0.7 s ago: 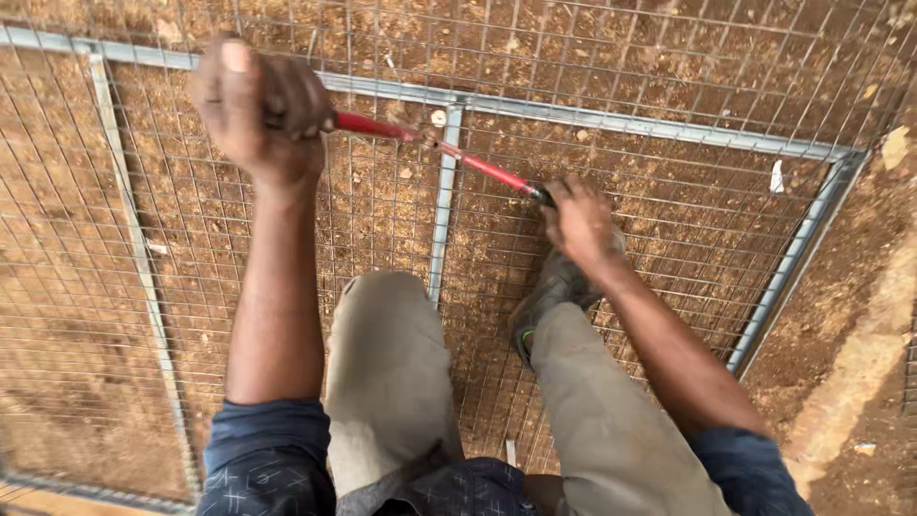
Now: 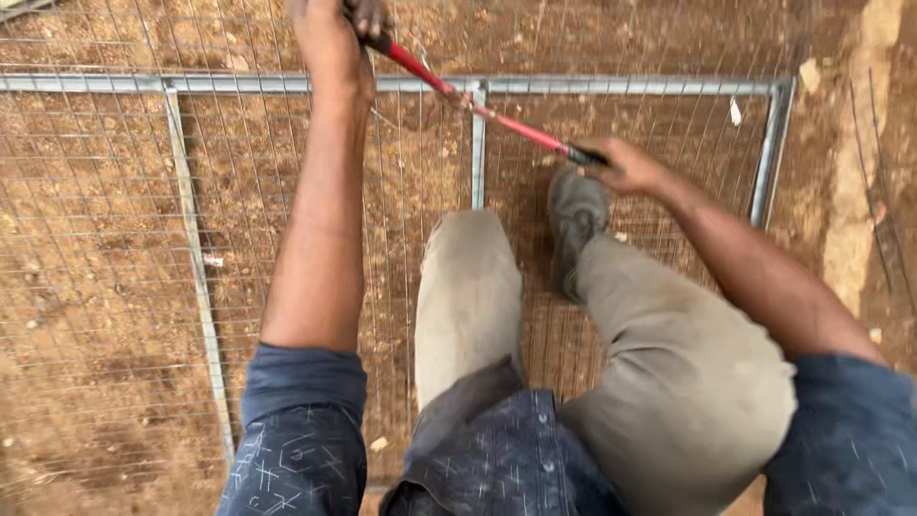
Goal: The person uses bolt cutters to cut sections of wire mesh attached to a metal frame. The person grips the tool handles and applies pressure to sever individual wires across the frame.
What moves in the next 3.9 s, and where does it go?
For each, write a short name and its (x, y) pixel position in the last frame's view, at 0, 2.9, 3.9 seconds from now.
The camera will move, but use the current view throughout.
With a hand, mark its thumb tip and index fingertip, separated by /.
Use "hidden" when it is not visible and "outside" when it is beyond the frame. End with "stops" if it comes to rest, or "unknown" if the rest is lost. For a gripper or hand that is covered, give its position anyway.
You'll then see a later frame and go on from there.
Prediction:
red-handled bolt cutters: (466, 103) (523, 22) (529, 29)

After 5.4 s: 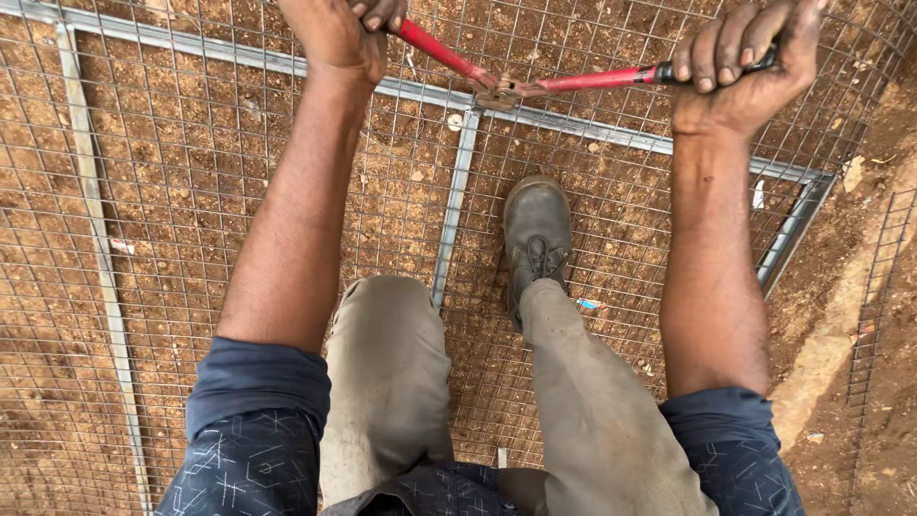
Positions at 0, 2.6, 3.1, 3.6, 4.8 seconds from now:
red-handled bolt cutters: (504, 90) (456, 75) (454, 85) (422, 89) (416, 62)
right hand: (825, 14)/(754, 62) outside/(663, 35) outside/(701, 34) (632, 8)/(588, 54) (468, 114)/(453, 123)

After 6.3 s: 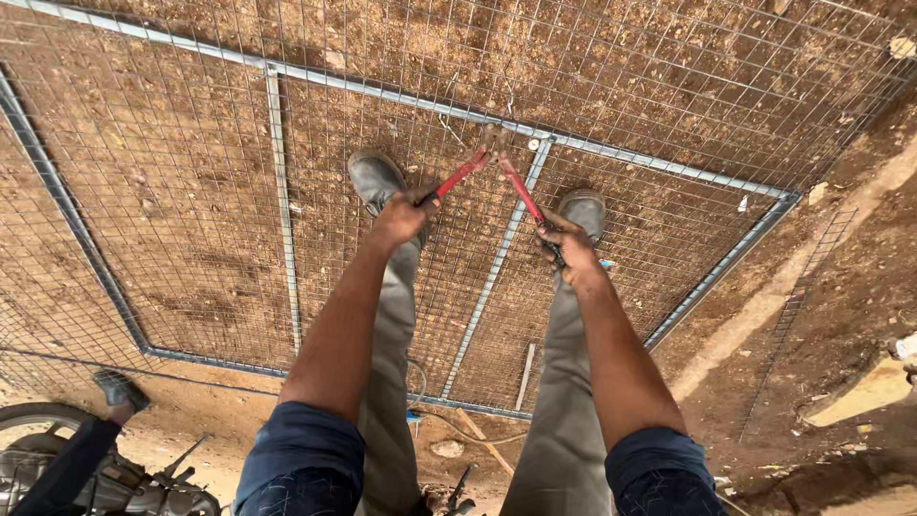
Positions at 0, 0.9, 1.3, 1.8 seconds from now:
left hand: (435, 205)/(437, 189) (464, 213)/(456, 210) (419, 205)/(422, 185) (416, 196)/(421, 181)
right hand: (540, 230)/(539, 210) (498, 210)/(488, 201) (522, 227)/(516, 206) (528, 211)/(521, 196)

